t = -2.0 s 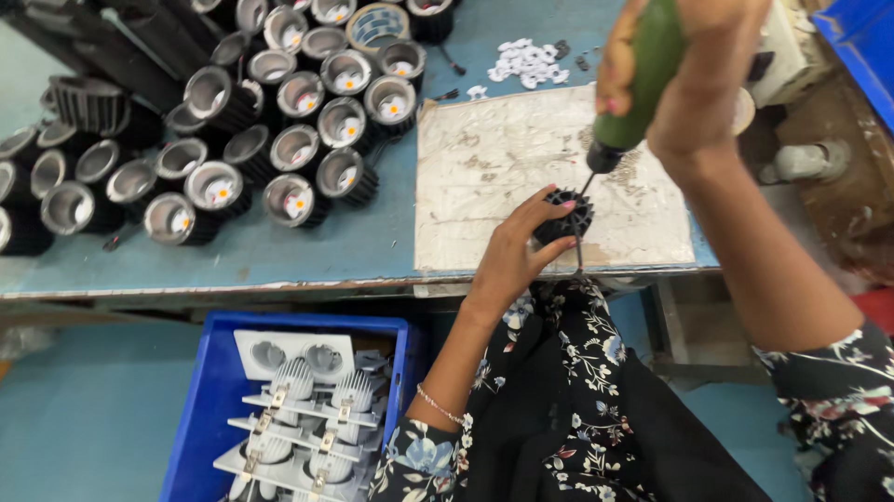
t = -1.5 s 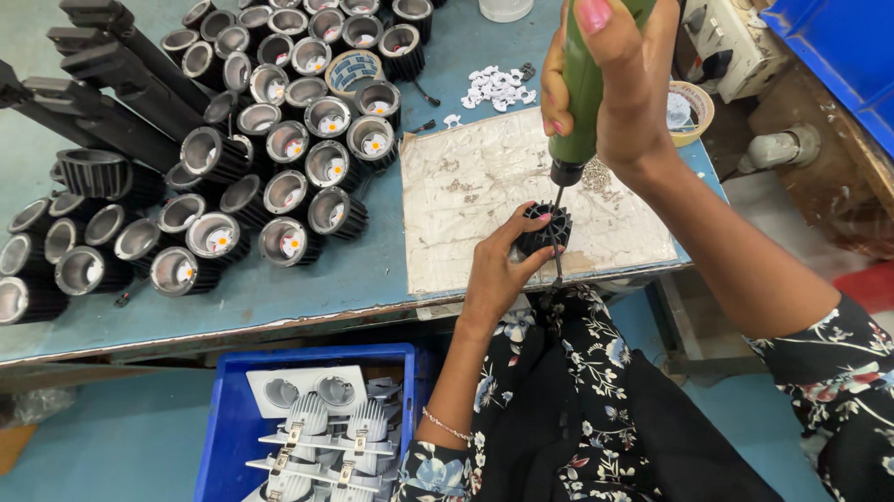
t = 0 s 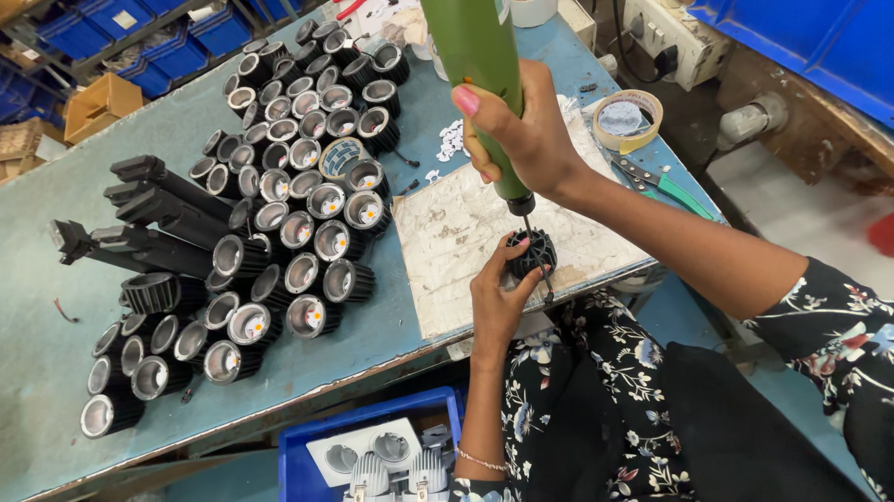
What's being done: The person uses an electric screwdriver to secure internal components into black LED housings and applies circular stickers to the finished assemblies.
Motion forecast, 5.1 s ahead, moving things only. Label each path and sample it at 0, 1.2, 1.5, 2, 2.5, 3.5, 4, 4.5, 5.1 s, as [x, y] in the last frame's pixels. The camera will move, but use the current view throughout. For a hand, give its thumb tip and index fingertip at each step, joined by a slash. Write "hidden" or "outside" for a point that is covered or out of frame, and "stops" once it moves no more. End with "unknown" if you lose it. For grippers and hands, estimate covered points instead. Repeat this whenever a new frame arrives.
green electric screwdriver: [485, 77] [579, 62] [637, 58] [653, 68] [645, 83] [531, 176] [529, 178] [549, 158] [592, 111]
left hand: [541, 273]/[525, 245] [501, 259]/[482, 216] [516, 170]/[514, 163] [527, 168]/[524, 165] [532, 140]/[526, 139] [521, 313]/[501, 276] [525, 311]/[494, 273] [489, 289]/[468, 253] [554, 283]/[489, 210]
right hand: [459, 95]/[481, 120] outside/[554, 37] outside/[613, 32] outside/[628, 47] [665, 17]/[632, 55] [555, 137]/[515, 159] [547, 151]/[512, 171] [604, 109]/[529, 135] [678, 18]/[603, 110]

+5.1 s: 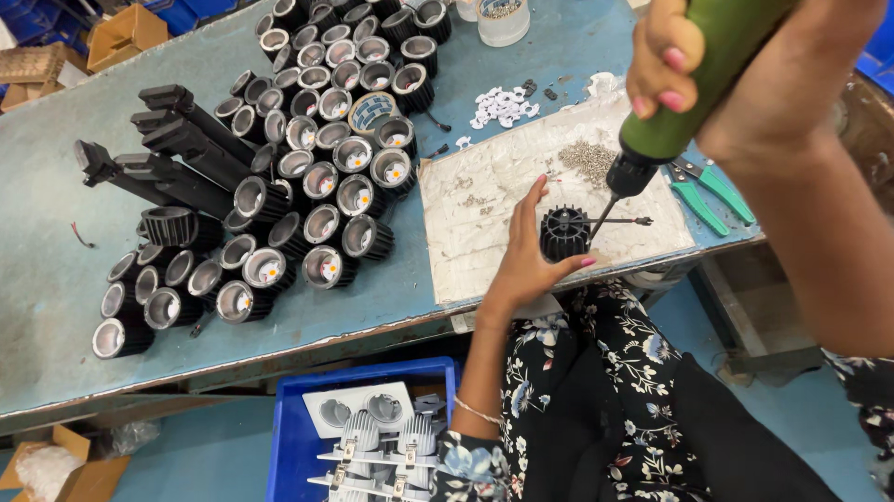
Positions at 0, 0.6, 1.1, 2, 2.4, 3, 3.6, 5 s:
green electric screwdriver: [703, 67] [711, 81] [655, 98] [618, 120] [601, 123] [623, 112] [648, 93] [659, 92]
black finned LED housing with wire: [564, 234] [573, 246] [573, 245] [575, 247] [571, 244] [581, 241] stops
left hand: [592, 262]/[539, 177] [566, 240]/[564, 213] [570, 237]/[570, 226] [571, 237]/[571, 227] [568, 239]/[567, 218] [591, 266]/[577, 227] [597, 262]/[560, 205] [593, 264]/[575, 226]
right hand: outside/[706, 72] outside/[729, 92] [739, 38]/[669, 116] [659, 69]/[630, 139] [640, 97]/[598, 115] [672, 76]/[628, 101] [707, 52]/[645, 88] [728, 66]/[658, 85]

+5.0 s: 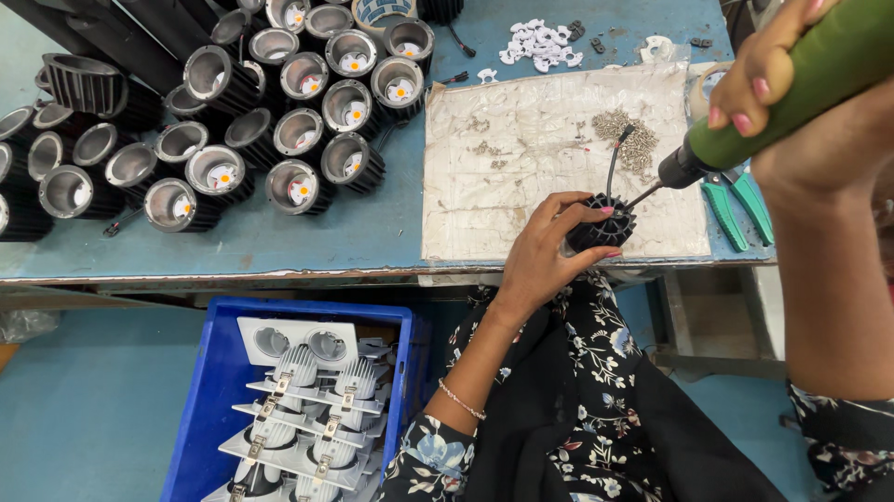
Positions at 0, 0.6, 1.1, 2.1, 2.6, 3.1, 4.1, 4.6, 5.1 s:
green electric screwdriver: [796, 81] [792, 85] [782, 82] [788, 65] [784, 67] [792, 66] [784, 47] [774, 50] [760, 44]
left hand: [615, 257]/[607, 211] [616, 256]/[606, 212] [615, 259]/[608, 208] [623, 252]/[599, 185] [624, 251]/[599, 185] [629, 250]/[599, 187] [632, 249]/[602, 187] [631, 245]/[602, 185] [629, 249]/[601, 194]
right hand: outside/[786, 72] outside/[788, 69] outside/[756, 71] [874, 39]/[788, 58] [829, 32]/[789, 40] [805, 17]/[807, 16] outside/[767, 46] [889, 44]/[751, 42] [869, 8]/[746, 28]

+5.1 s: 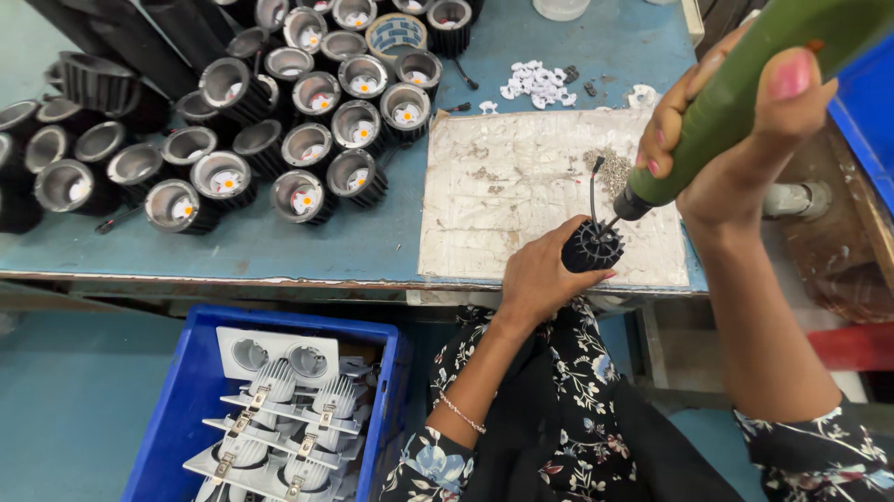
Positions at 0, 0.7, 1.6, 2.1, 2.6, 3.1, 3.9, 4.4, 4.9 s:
green electric screwdriver: [726, 105] [833, 84] [758, 103] [743, 105] [732, 94] [777, 102] [774, 109] [761, 108] [746, 109]
left hand: [610, 277]/[586, 225] [616, 253]/[583, 237] [610, 272]/[578, 214] [609, 271]/[577, 213] [610, 271]/[580, 215] [594, 247]/[591, 238] [587, 240]/[574, 236] [596, 241]/[582, 231] [595, 240]/[582, 232]
right hand: [808, 85]/[715, 91] outside/[826, 61] [875, 106]/[738, 101] [840, 108]/[722, 105] [700, 71]/[713, 79] [799, 51]/[765, 130] [768, 55]/[755, 101] [743, 87]/[741, 88] [723, 58]/[736, 84]

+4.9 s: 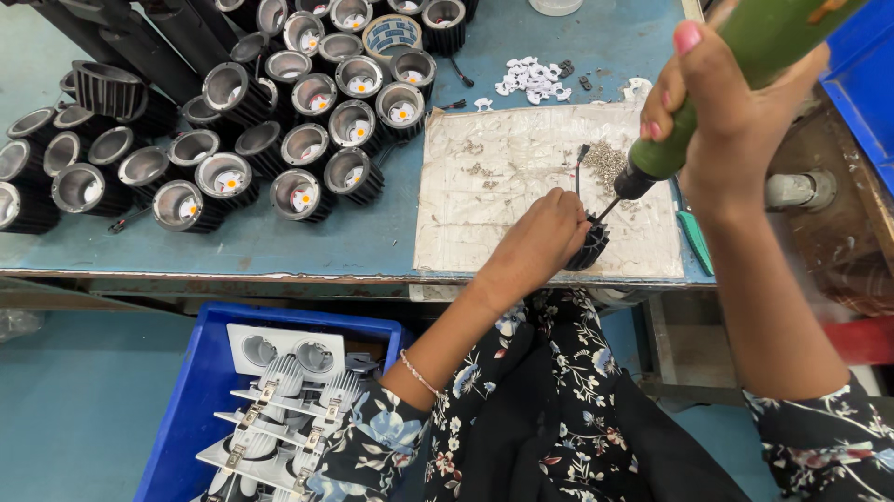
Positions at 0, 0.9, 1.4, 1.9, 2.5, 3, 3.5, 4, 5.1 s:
green electric screwdriver: [719, 84] [700, 85] [752, 56] [725, 64] [701, 73] [694, 66] [704, 58] [688, 55] [775, 69]
black finned LED housing with wire: [587, 243] [572, 239] [566, 225] [575, 227] [577, 228] [577, 226] [576, 227] [577, 225] [583, 230]
left hand: [589, 225]/[575, 218] [597, 252]/[574, 209] [597, 235]/[531, 172] [602, 241]/[549, 174] [602, 241]/[555, 179] [602, 241]/[557, 181] [603, 241]/[558, 185] [602, 240]/[560, 185] [587, 241]/[585, 220]
right hand: [692, 35]/[709, 60] [674, 48]/[716, 46] outside/[782, 22] [692, 27]/[707, 56] [675, 33]/[689, 58] [638, 52]/[669, 49] [681, 95]/[681, 43] [665, 92]/[664, 62] [774, 48]/[772, 20]

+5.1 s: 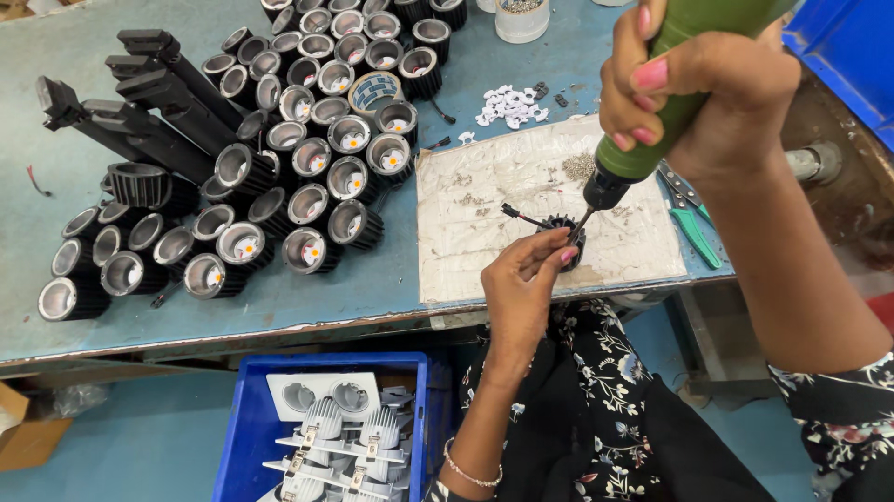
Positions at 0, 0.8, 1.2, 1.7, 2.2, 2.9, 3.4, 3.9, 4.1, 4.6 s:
green electric screwdriver: [673, 84] [692, 72] [656, 78] [638, 84] [624, 89] [661, 78] [647, 83] [634, 88] [630, 84] [617, 82]
left hand: [567, 251]/[563, 231] [586, 261]/[512, 191] [581, 262]/[517, 198] [581, 259]/[521, 206] [583, 256]/[524, 208] [584, 260]/[528, 209] stops
right hand: [666, 66]/[659, 42] [798, 53]/[659, 75] [732, 77]/[636, 78] [698, 97]/[631, 78] [666, 88]/[609, 84] [758, 62]/[647, 84] [734, 58]/[640, 93] [700, 86]/[625, 85] [688, 76]/[618, 84] [668, 53]/[601, 89]

